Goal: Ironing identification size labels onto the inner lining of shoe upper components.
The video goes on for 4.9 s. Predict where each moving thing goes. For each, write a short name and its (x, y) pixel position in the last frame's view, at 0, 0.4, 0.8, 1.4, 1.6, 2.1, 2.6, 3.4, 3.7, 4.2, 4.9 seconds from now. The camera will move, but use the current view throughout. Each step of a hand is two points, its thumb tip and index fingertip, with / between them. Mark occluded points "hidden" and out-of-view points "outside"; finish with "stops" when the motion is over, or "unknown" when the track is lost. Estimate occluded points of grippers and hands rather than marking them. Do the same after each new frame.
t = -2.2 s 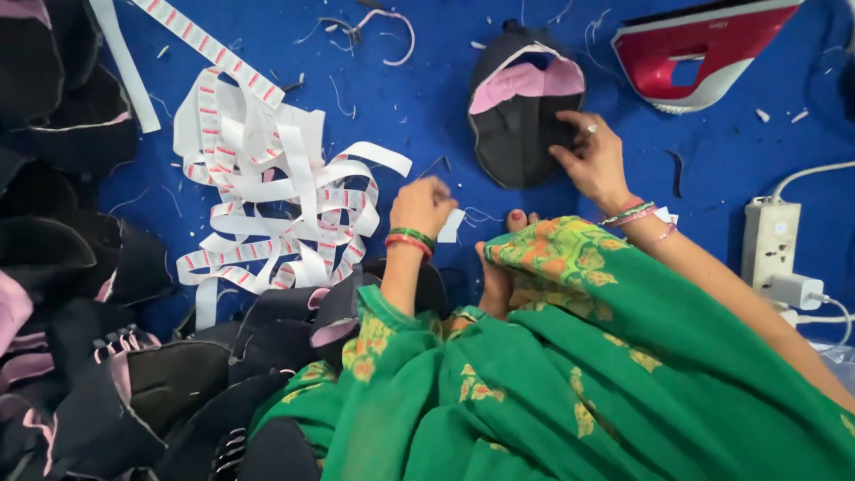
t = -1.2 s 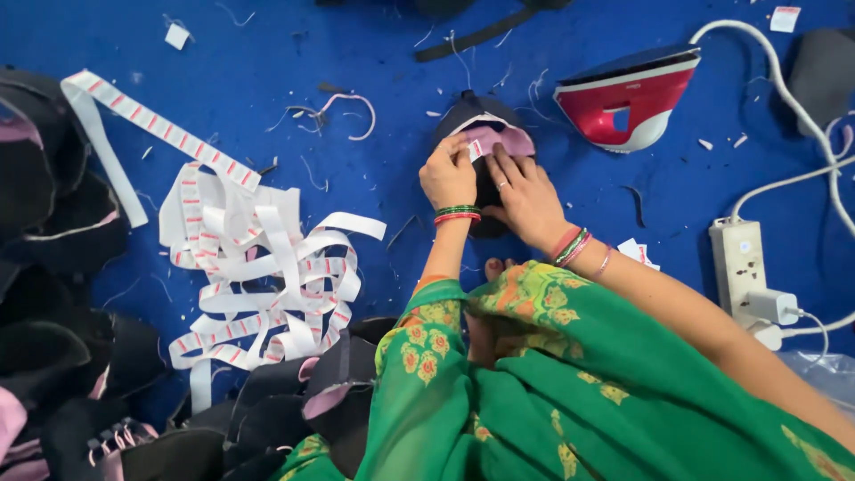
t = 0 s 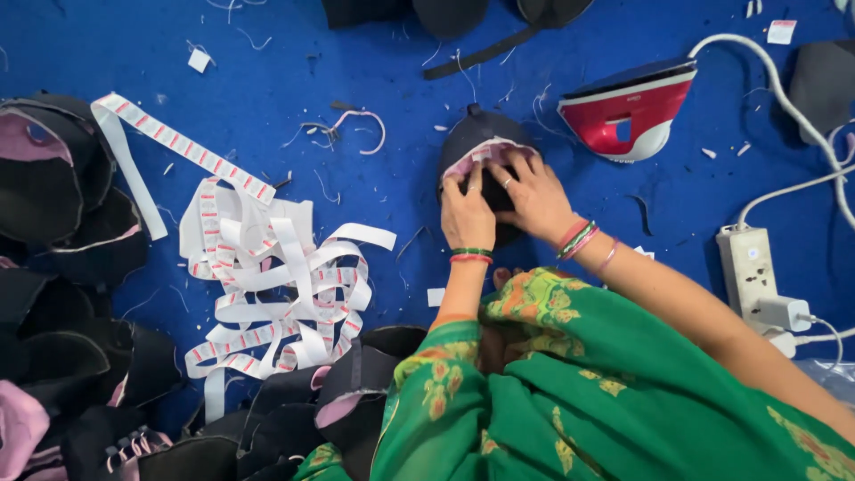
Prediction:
red and white iron: (628, 112) (628, 112) (628, 112) (620, 108) (572, 187) (552, 155) (530, 171) (539, 178) (535, 172) (557, 173) (533, 175)
black shoe upper with pink lining: (486, 171) (488, 159) (488, 159) (491, 156) (493, 157) (494, 154) (491, 161) stops
left hand: (477, 189)/(478, 160) (477, 173)/(478, 150) (490, 190)/(476, 150) (485, 189)/(476, 148) (485, 190)/(477, 147) (489, 186)/(477, 147) (468, 192)/(460, 166) (475, 190)/(456, 152) stops
right hand: (496, 216)/(489, 162) (498, 203)/(486, 151) (511, 193)/(510, 152) (618, 125)/(642, 111) (557, 182)/(596, 139) (507, 170)/(515, 136) (490, 165)/(502, 133) (498, 184)/(507, 150) (492, 186)/(494, 151) (509, 171)/(526, 148) (494, 183)/(504, 151)

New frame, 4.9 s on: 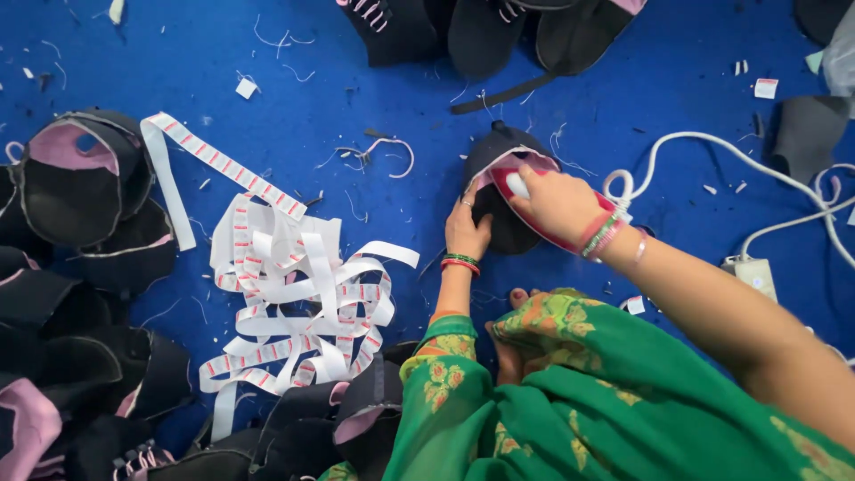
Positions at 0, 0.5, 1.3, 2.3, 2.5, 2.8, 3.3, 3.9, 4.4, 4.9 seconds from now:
red and white iron: (550, 200) (550, 197) (644, 102) (669, 121) stops
black shoe upper with pink lining: (508, 187) (505, 188) outside stops
black shoe upper with pink lining: (367, 417) (367, 417) hidden (393, 300) (455, 241) (481, 214) (491, 199) (505, 199) (516, 198) (513, 199)
small white size label: (452, 316) (452, 316) (452, 316) (452, 316) (452, 316) (452, 316) (471, 270) (496, 214) (513, 185) (515, 181)
left hand: (488, 214)/(475, 175) (488, 213)/(475, 172) outside (317, 282)/(315, 230) (390, 228)/(390, 184) (413, 273)/(413, 262) (452, 296)/(443, 294) (488, 216)/(478, 197) (502, 180)/(515, 177) (502, 182)/(509, 174)
right hand: (514, 206)/(523, 177) (514, 186)/(531, 169) (643, 130)/(666, 103) (588, 205)/(586, 196) (522, 233)/(496, 222) (512, 239)/(509, 210) (537, 214)/(545, 191) (515, 247)/(507, 195) (520, 245)/(522, 223) (518, 244)/(509, 188)

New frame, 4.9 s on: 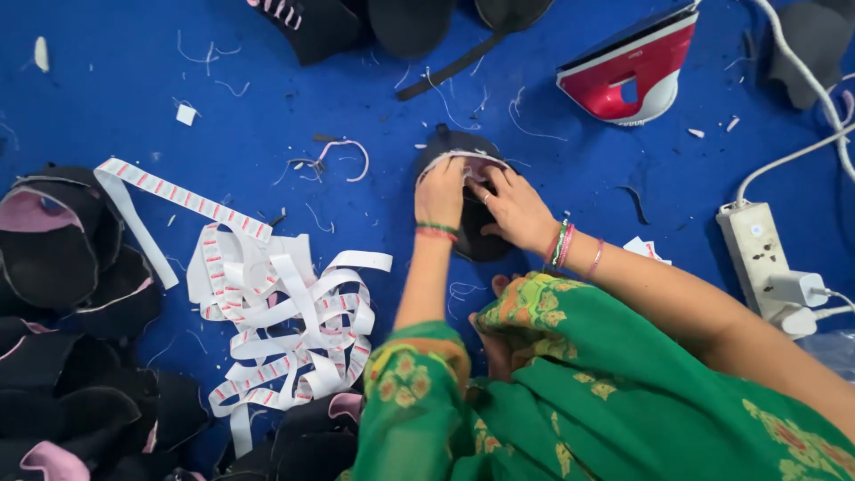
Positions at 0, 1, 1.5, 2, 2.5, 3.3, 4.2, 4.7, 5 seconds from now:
red and white iron: (631, 73) (631, 73) (631, 73) (631, 73) (562, 195) (514, 169) (516, 174) (510, 173) (503, 177)
black shoe upper with pink lining: (468, 192) (468, 172) (465, 160) (475, 163) (476, 158) (469, 156) (479, 160) stops
small white size label: (470, 171) (462, 153) (458, 145) (458, 149) (456, 147) hidden (459, 152) hidden hidden
left hand: (461, 172)/(467, 163) (472, 193)/(463, 156) (468, 189)/(458, 152) (464, 190)/(457, 150) (469, 189)/(457, 149) (448, 207)/(440, 187) (459, 190)/(432, 151) stops
right hand: (488, 234)/(465, 180) (486, 206)/(465, 150) (483, 197)/(462, 149) (627, 132)/(679, 105) (546, 196)/(557, 147) (477, 166)/(484, 130) (481, 164)/(489, 136) (470, 190)/(476, 163) (468, 168)/(475, 142)

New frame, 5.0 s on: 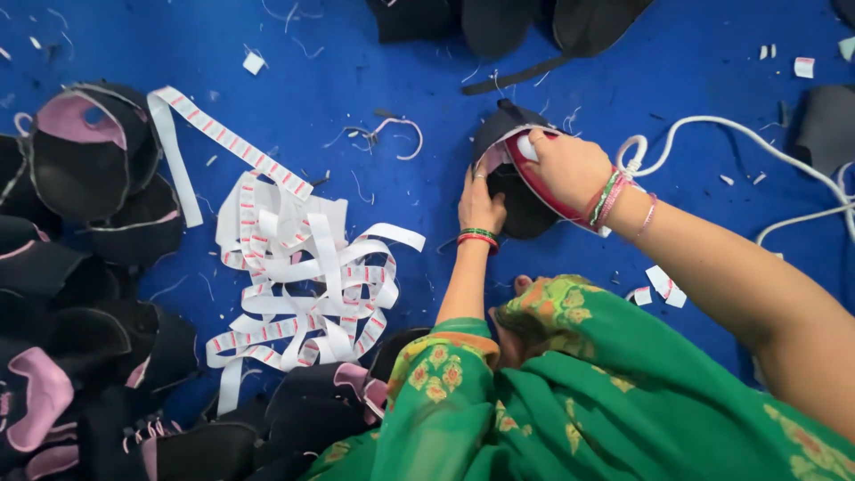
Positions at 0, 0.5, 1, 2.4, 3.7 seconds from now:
red and white iron: (558, 179) (558, 184) (561, 187) (668, 111) (654, 134)
black shoe upper with pink lining: (518, 171) (517, 175) (516, 176) outside hidden
black shoe upper with pink lining: (387, 366) (387, 366) (387, 366) (403, 390) (481, 200)
long white label ribbon: (299, 273) (299, 273) (299, 273) (299, 273) (275, 258)
left hand: (498, 194)/(483, 152) (499, 199)/(485, 154) (496, 203)/(488, 156) (382, 412)/(387, 339) (292, 299)/(279, 269)
right hand: (527, 164)/(537, 142) (525, 174)/(534, 148) (527, 176)/(539, 149) (674, 136)/(696, 113) (524, 188)/(542, 147)

